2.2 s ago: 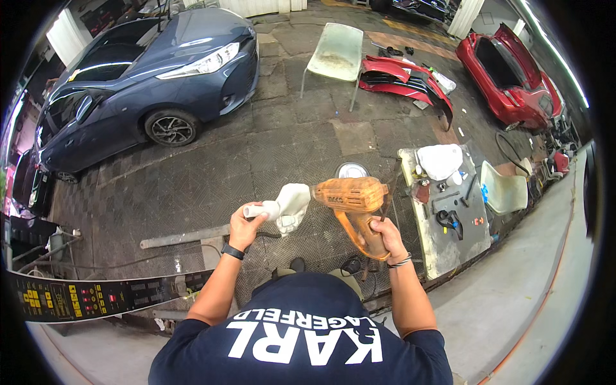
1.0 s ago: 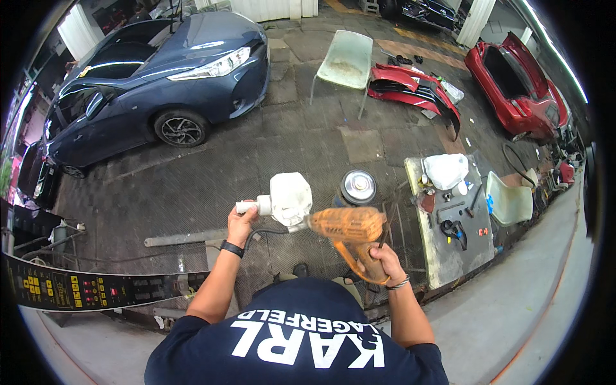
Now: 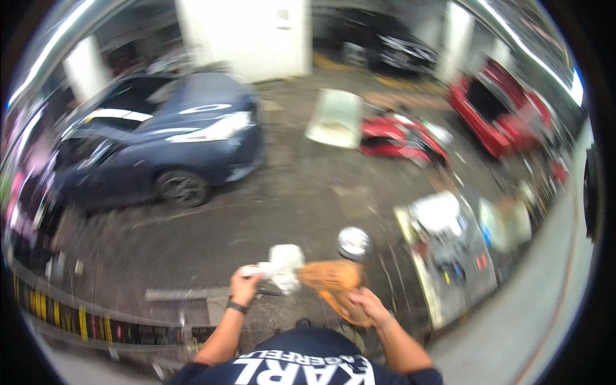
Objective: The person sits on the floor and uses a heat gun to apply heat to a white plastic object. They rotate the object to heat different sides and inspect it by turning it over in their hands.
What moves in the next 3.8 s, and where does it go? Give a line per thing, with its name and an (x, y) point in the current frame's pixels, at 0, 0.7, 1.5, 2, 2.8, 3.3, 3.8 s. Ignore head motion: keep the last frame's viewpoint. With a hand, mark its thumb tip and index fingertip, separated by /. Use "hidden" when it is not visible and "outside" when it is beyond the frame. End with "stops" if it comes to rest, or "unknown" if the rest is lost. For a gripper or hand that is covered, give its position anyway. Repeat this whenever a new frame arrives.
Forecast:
white plastic reservoir tank with hose: (283, 266) (270, 283) (267, 290) (263, 276) (248, 249) (236, 245) (263, 270)
orange heat gun: (334, 280) (423, 307) (433, 306) hidden hidden hidden (401, 275)
thin metal rod: hidden hidden hidden hidden (291, 238) (281, 246) (303, 275)
left hand: (255, 277)/(252, 272) (245, 283)/(243, 281) (250, 284)/(248, 288) (244, 269)/(244, 271) (260, 252)/(256, 247) (256, 258)/(253, 249) (287, 281)/(289, 276)
right hand: (349, 295)/(341, 299) (422, 316)/(427, 313) (426, 312)/(436, 310) (435, 295)/(438, 296) (331, 241)/(324, 236) (323, 248)/(317, 244) (304, 278)/(308, 279)

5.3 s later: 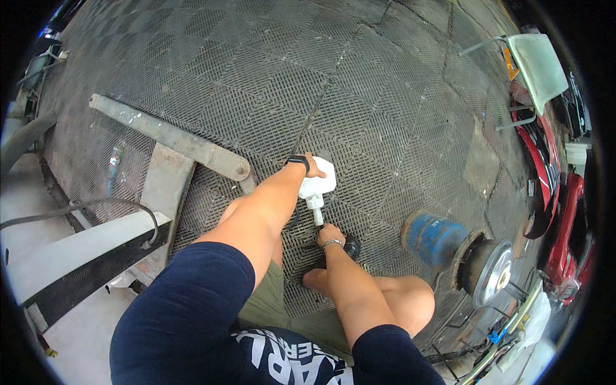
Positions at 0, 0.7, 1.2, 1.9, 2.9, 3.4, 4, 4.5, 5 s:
white plastic reservoir tank with hose: (317, 180) (314, 182) (322, 187) (317, 186) (314, 181) (312, 183) (322, 183) (321, 174) (340, 172)
thin metal rod: (321, 227) hidden hidden hidden hidden hidden hidden hidden (334, 225)
left hand: (326, 178)/(306, 158) (311, 176)/(310, 157) (306, 184)/(302, 171) (310, 191)/(297, 171) (305, 187)/(291, 167) (309, 190)/(295, 168) (319, 190)/(309, 170) (325, 175)/(311, 155) (342, 167)/(339, 156)
right hand: (324, 231)/(325, 228) (349, 152)/(359, 145) (305, 165)/(309, 164) (321, 193)/(320, 167) (315, 187)/(307, 160) (319, 189)/(312, 160) (330, 190)/(327, 160) (334, 180)/(342, 156) (334, 227)/(338, 218)

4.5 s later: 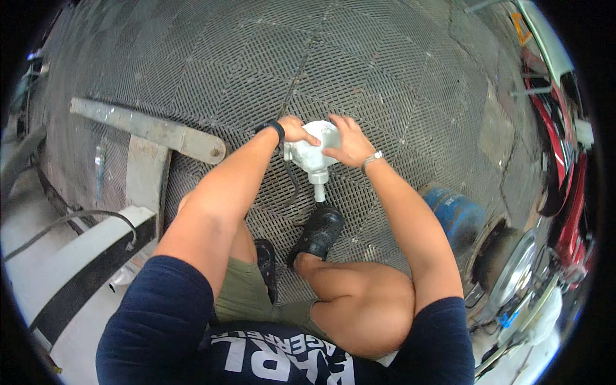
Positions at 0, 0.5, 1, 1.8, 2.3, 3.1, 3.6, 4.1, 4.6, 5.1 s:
white plastic reservoir tank with hose: (315, 147) (335, 145) (336, 104) (304, 138) (298, 150) (326, 165) (306, 192) (314, 207) stops
thin metal rod: hidden (332, 205) (376, 158) (348, 180) (337, 199) (358, 217) (352, 241) (348, 255) hidden hidden
left hand: (318, 149)/(302, 126) (335, 139)/(333, 126) (333, 87)/(331, 85) (303, 115)/(292, 124) (296, 129)/(293, 127) (313, 195)/(323, 139) (324, 175)/(312, 155) (332, 187)/(304, 183) stops
right hand: (329, 154)/(337, 126) (332, 208)/(337, 197) (370, 163)/(376, 148) (344, 181)/(355, 183) (338, 203)/(336, 208) (362, 226)/(360, 225) (354, 248)/(353, 247) (345, 257)/(349, 265) (337, 254)/(342, 260) (341, 284)/(347, 284)

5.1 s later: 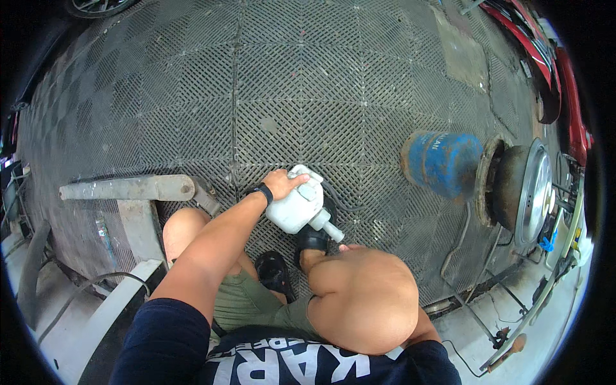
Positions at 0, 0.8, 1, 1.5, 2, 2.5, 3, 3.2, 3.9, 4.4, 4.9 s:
white plastic reservoir tank with hose: (296, 202) (293, 202) (297, 203) (295, 205) (292, 205) (295, 204) (293, 205) (294, 204) (270, 135) (304, 156) (285, 170)
left hand: (308, 177)/(282, 180) (308, 180)/(283, 182) (308, 179)/(284, 179) (306, 181)/(282, 180) (305, 181)/(282, 185) (308, 182)/(284, 183) (305, 182)/(281, 182) (307, 181)/(283, 180) (265, 136)/(250, 112) (291, 155)/(274, 121) (272, 167)/(280, 148)
right hand: (355, 269)/(362, 267) (353, 266)/(359, 262) (348, 270)/(355, 265) (346, 269)/(354, 264) (344, 275)/(352, 269) (345, 269)/(354, 262) (344, 261)/(353, 253) (345, 260)/(354, 252) (357, 218)/(370, 204) (316, 146)/(331, 128) (312, 179)/(303, 160)

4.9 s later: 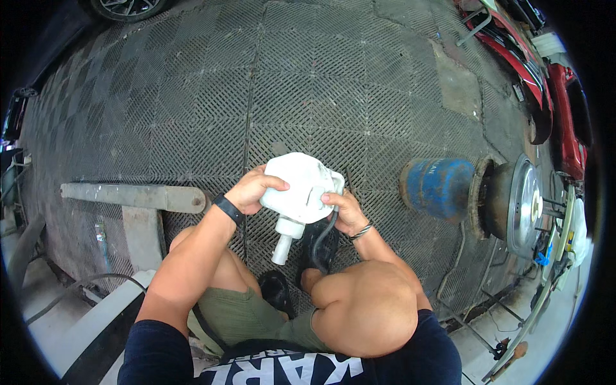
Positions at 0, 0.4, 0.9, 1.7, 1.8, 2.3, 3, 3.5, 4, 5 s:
white plastic reservoir tank with hose: (298, 190) (300, 183) (316, 183) (315, 188) (313, 188) (294, 161) (306, 167) (302, 177) (292, 181) (314, 186)
left hand: (289, 185)/(295, 169) (287, 172)/(295, 161) (289, 169)/(307, 175) (287, 171)/(307, 178) (285, 170)/(304, 178) (262, 151)/(274, 158) (275, 154)/(296, 162) (278, 149)/(313, 162) (274, 148)/(310, 157) (312, 205)/(317, 175)
right hand: (323, 198)/(314, 182) (334, 177)/(319, 174) (364, 156)/(346, 163) (365, 163)/(343, 169) (363, 163)/(341, 170) (329, 168)/(322, 168) (341, 167)/(318, 161) (312, 186)/(310, 173) (295, 192)/(311, 161) (320, 184)/(341, 160)

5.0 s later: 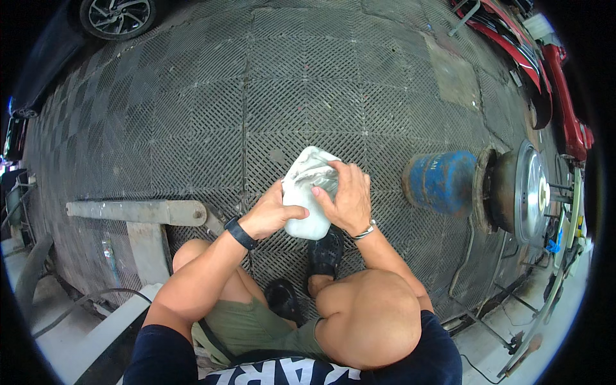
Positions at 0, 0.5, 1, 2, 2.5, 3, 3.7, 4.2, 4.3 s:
white plastic reservoir tank with hose: (310, 192) (304, 202) (306, 188) (297, 175) (299, 164) stops
left hand: (308, 211)/(312, 180) (293, 211)/(293, 187) (299, 194)/(300, 172) (275, 173)/(277, 154) (296, 198)/(291, 181) (277, 182)/(286, 181) (275, 192)/(280, 177) stops
right hand: (316, 189)/(335, 162) (307, 187)/(327, 161) (325, 189)/(323, 171) (330, 189)/(319, 166) (334, 185)/(316, 161) (331, 186)/(312, 165) (326, 197)/(316, 159) stops

